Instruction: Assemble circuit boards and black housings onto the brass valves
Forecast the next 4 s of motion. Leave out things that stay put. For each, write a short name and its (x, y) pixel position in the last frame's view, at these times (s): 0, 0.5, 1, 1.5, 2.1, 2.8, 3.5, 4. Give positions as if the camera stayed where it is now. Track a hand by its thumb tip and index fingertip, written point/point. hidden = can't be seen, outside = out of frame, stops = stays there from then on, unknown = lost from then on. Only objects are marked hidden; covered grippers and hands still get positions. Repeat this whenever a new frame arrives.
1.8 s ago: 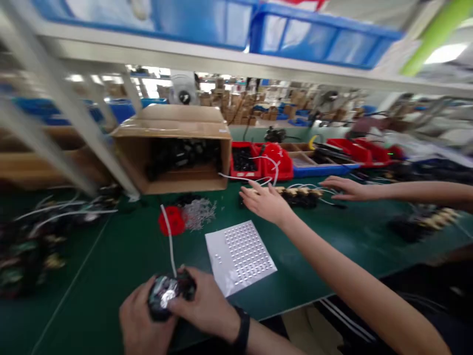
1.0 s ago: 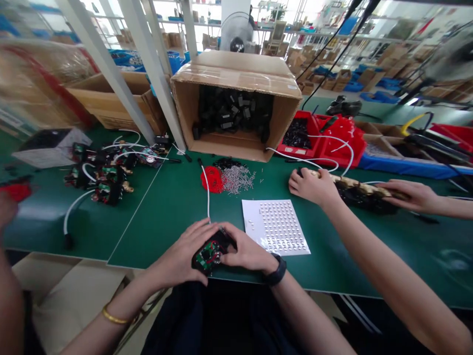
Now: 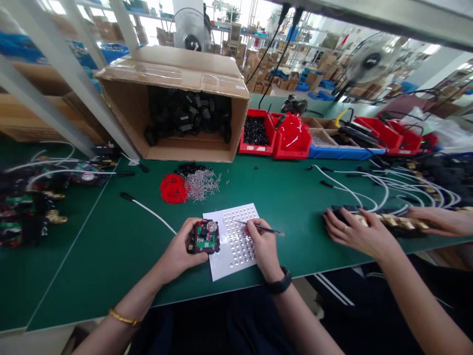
brass valve assembly with circuit board and white cable: (205, 238) (219, 239) (218, 236) (219, 237) (204, 231) stops
black tweezers: (261, 228) (249, 212) (250, 213) (249, 214) (252, 211) (239, 231) stops
left hand: (209, 253)/(207, 223) (224, 255)/(226, 213) (224, 250)/(223, 213) (223, 250)/(224, 213) (213, 244)/(205, 218) (214, 244)/(206, 214) unknown
right hand: (250, 220)/(250, 223) (328, 210)/(304, 211) (361, 218)/(334, 213) (354, 221)/(329, 216) (292, 211)/(288, 211) (228, 228)/(232, 228) (226, 229)/(229, 229) (225, 231)/(228, 230)

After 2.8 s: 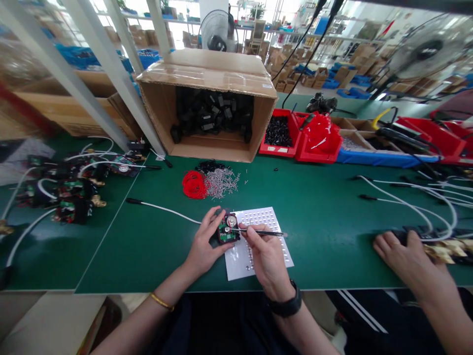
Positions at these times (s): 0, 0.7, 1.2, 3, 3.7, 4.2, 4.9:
brass valve assembly with circuit board and white cable: (228, 229) (227, 228) (226, 228) hidden (240, 237) (244, 239) (233, 241)
black tweezers: (260, 233) (259, 234) (258, 234) (336, 238) (298, 214) hidden hidden
black housing cover: hidden hidden hidden (302, 230) (290, 230) (259, 236) (242, 239)
right hand: (249, 228)/(252, 228) (246, 229)/(249, 229) (245, 231)/(248, 230) (329, 221)/(326, 234) (302, 220)/(280, 217) (307, 237)/(294, 222) (236, 246)/(240, 219)

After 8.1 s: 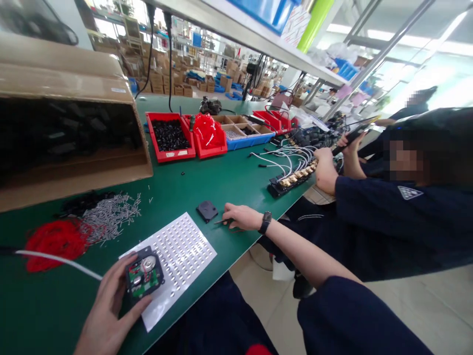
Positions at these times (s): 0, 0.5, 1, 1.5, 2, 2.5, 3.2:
brass valve assembly with circuit board and white cable: hidden hidden hidden (122, 293) (132, 286) (132, 281) (138, 283)
black tweezers: (224, 221) (228, 206) (179, 255) (120, 287) (140, 257) (135, 244) (124, 257)
right hand: (229, 229)/(224, 226) (234, 212)/(233, 208) (180, 260)/(176, 265) (115, 296)/(111, 302) (137, 268)/(141, 271) (136, 260)/(136, 261) (132, 262)/(132, 265)

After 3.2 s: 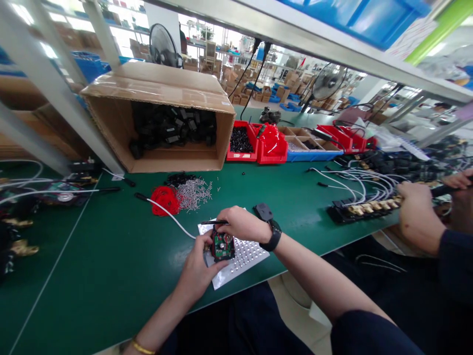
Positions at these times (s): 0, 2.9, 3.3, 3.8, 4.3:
black tweezers: (215, 223) (238, 243) stops
left hand: (225, 260)/(213, 245) (218, 252)/(211, 228) (217, 257)/(210, 229) (217, 259)/(213, 230) (225, 258)/(213, 229)
right hand: (220, 229)/(219, 231) (232, 254)/(221, 249) (223, 257)/(218, 241) (229, 254)/(220, 243) (230, 251)/(221, 237)

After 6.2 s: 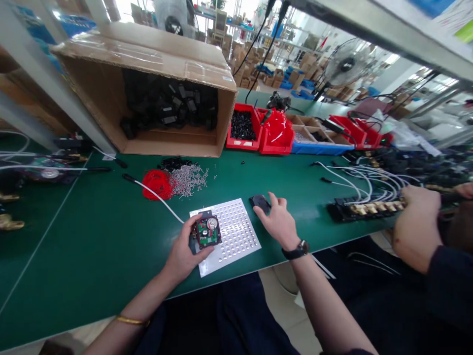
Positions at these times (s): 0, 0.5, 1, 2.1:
black housing cover: (259, 204) (235, 224) (217, 233) (203, 246)
left hand: (211, 244)/(201, 216) (221, 249)/(213, 220) (217, 245)/(212, 216) (187, 249)/(160, 214)
right hand: (260, 206)/(270, 193) (237, 219)/(229, 214) (212, 237)/(212, 217) (210, 246)/(203, 227)

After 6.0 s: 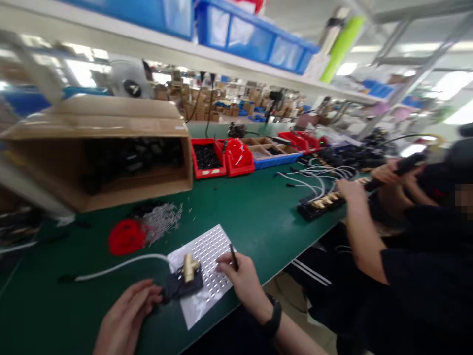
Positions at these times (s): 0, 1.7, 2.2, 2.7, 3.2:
right hand: (216, 264)/(215, 261) (208, 295)/(199, 293) (193, 294)/(186, 262) stops

